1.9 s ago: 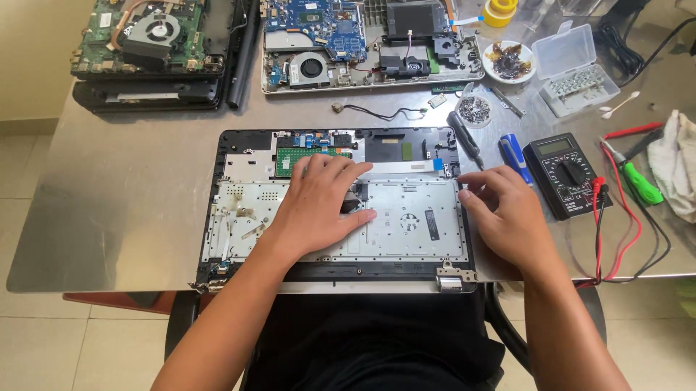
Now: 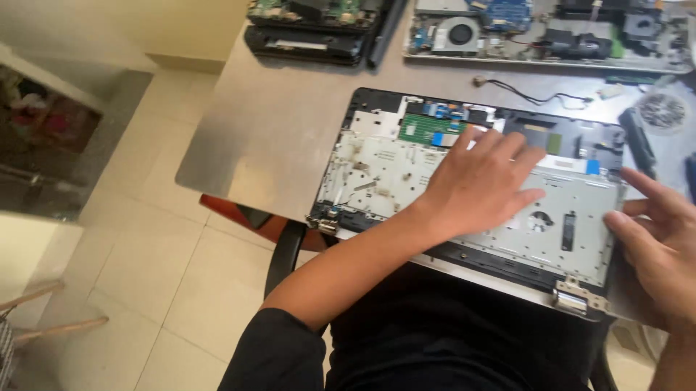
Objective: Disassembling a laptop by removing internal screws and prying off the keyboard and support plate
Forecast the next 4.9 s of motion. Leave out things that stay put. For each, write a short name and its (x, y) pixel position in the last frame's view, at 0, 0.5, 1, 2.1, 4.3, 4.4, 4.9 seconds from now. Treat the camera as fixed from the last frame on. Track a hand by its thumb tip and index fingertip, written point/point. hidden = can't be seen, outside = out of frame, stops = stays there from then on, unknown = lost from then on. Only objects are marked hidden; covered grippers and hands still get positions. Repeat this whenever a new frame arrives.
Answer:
silver metal keyboard support plate: (465, 202) (466, 201) (466, 200) (452, 199) (445, 197) (459, 192) (448, 196)
left hand: (539, 195)/(535, 156) (304, 159)/(306, 140) (325, 173)/(327, 178) (334, 161)/(335, 146) (329, 174)/(328, 137) stops

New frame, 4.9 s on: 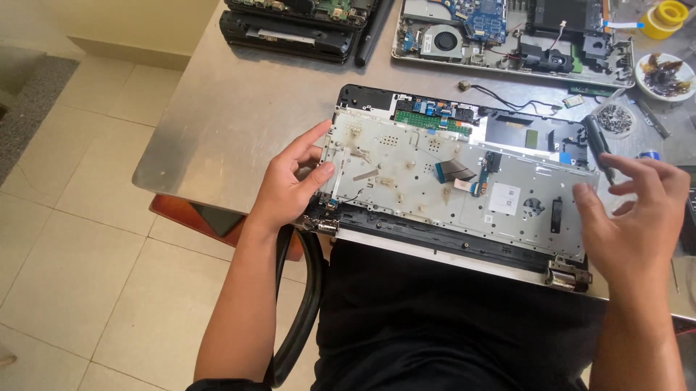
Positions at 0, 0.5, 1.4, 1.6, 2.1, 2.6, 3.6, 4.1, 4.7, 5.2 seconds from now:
silver metal keyboard support plate: (457, 182) (456, 186) (454, 185) (455, 183) (450, 185) (437, 193) (424, 215) (424, 211) stops
black laptop palmrest chassis: (457, 182) (457, 182) (457, 182) (457, 182) (457, 182) (457, 182) (453, 172) stops
left hand: (331, 165)/(328, 124) (332, 171)/(328, 127) (331, 173)/(329, 124) (323, 175)/(324, 128) (334, 175)/(332, 130) (335, 173)/(333, 133) (321, 174)/(312, 147) (330, 168)/(320, 133) (326, 167)/(316, 135) (322, 175)/(304, 137)
right hand: (574, 188)/(595, 158) (441, 188)/(438, 170) (474, 178)/(467, 160) (476, 179)/(468, 163) (542, 177)/(549, 154) (593, 221)/(595, 223) (583, 215)/(604, 235) (582, 208)/(602, 227) (588, 240)/(593, 219) (596, 225)/(604, 199)

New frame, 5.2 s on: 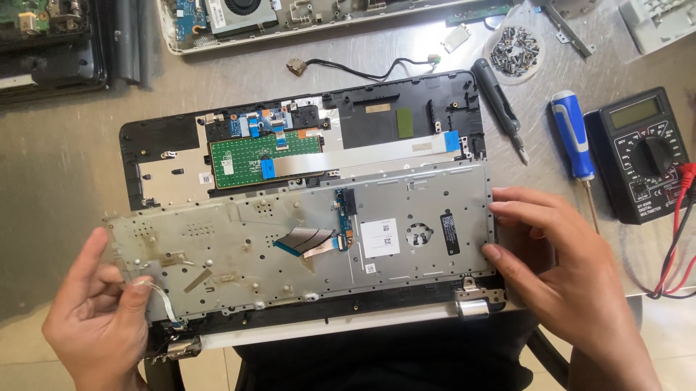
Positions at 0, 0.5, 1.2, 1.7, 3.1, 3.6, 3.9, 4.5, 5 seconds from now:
blue-handled screwdriver: (582, 168) (582, 168) (582, 168) (582, 168) (536, 164) (498, 166) (512, 163) (505, 165) (504, 165)
left hand: (148, 272)/(94, 234) (147, 270)/(104, 232) (151, 262)/(134, 225) (132, 297)/(106, 266) (492, 338)/(467, 298) (490, 336)/(479, 284) (496, 339)/(482, 299) (486, 334)/(486, 296) (489, 335)/(487, 303)
right hand: (491, 247)/(496, 210) (470, 324)/(476, 273) (572, 238)/(570, 202) (590, 225)/(606, 187) (545, 172)/(568, 83) (501, 176)/(515, 88) (517, 168)/(539, 75) (513, 173)/(523, 83) (514, 175)/(522, 83)

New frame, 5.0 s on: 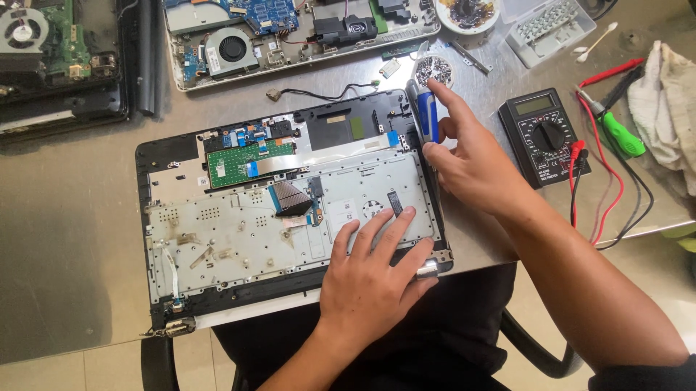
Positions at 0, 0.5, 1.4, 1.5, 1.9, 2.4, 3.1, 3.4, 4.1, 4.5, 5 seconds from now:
blue-handled screwdriver: (431, 143) (439, 143) (522, 191) (515, 186) (467, 151) (427, 142) (400, 149) (395, 151) (469, 163) (461, 158) (464, 167)
left hand: (432, 270)/(426, 243) (438, 277)/(411, 243) (435, 271)/(415, 240) (435, 272)/(416, 240) (435, 279)/(415, 242) (431, 280)/(411, 240) (438, 277)/(410, 249) (439, 278)/(408, 249) (434, 278)/(416, 244) (433, 281)/(412, 234) (420, 284)/(408, 234)
right hand: (431, 143)/(427, 81) (435, 139)/(450, 73) (532, 179)/(582, 162) (529, 173)/(580, 153) (471, 138)/(504, 86) (414, 141)/(432, 73) (383, 150)/(392, 80) (383, 150)/(380, 82) (450, 171)/(455, 107) (450, 168)/(448, 119) (438, 294)/(445, 251)

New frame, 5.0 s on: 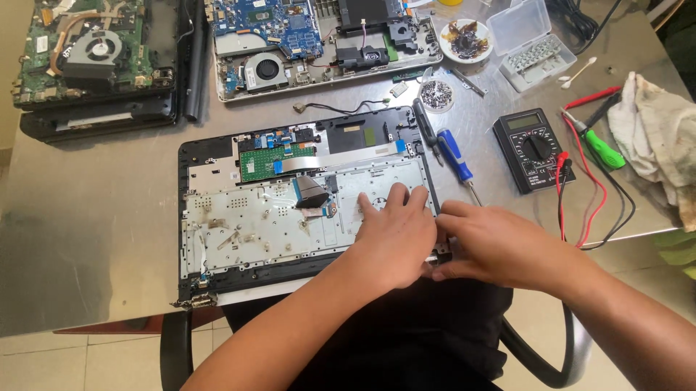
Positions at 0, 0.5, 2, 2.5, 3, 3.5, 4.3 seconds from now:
silver laptop hinge: (434, 258) (430, 253) (429, 250) (428, 245) (426, 253) (425, 253) (431, 253)
left hand: (422, 272)/(412, 228) (432, 281)/(413, 232) (426, 265)/(415, 228) (432, 262)/(420, 245) (431, 271)/(419, 225) (426, 264)/(425, 224) (424, 269)/(418, 233)
right hand: (438, 279)/(445, 243) (438, 272)/(443, 238) (443, 262)/(440, 238) (444, 259)/(448, 246) (432, 262)/(441, 247) (433, 257)/(447, 263) (464, 228)/(464, 216)

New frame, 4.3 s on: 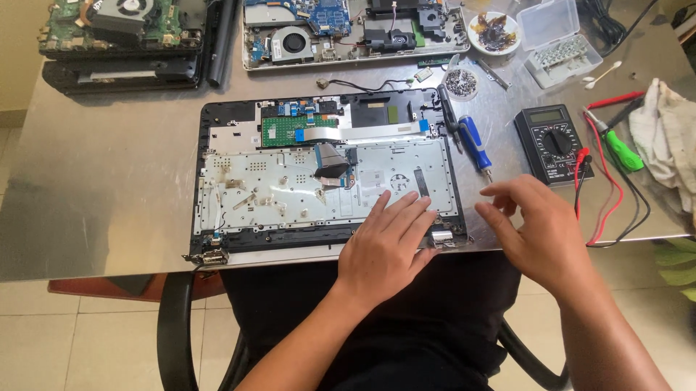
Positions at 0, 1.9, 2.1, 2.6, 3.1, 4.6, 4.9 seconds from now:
left hand: (435, 247)/(433, 211) (168, 233)/(156, 194) (171, 220)/(160, 189) (195, 203)/(177, 174) (195, 200)/(176, 173) (193, 199)/(179, 169) (193, 201)/(186, 169)
right hand: (479, 209)/(479, 198) (474, 184)/(481, 156) (496, 156)/(485, 144) (466, 165)/(480, 151) (450, 175)/(462, 154) (312, 209)/(293, 186) (302, 193)/(302, 187)

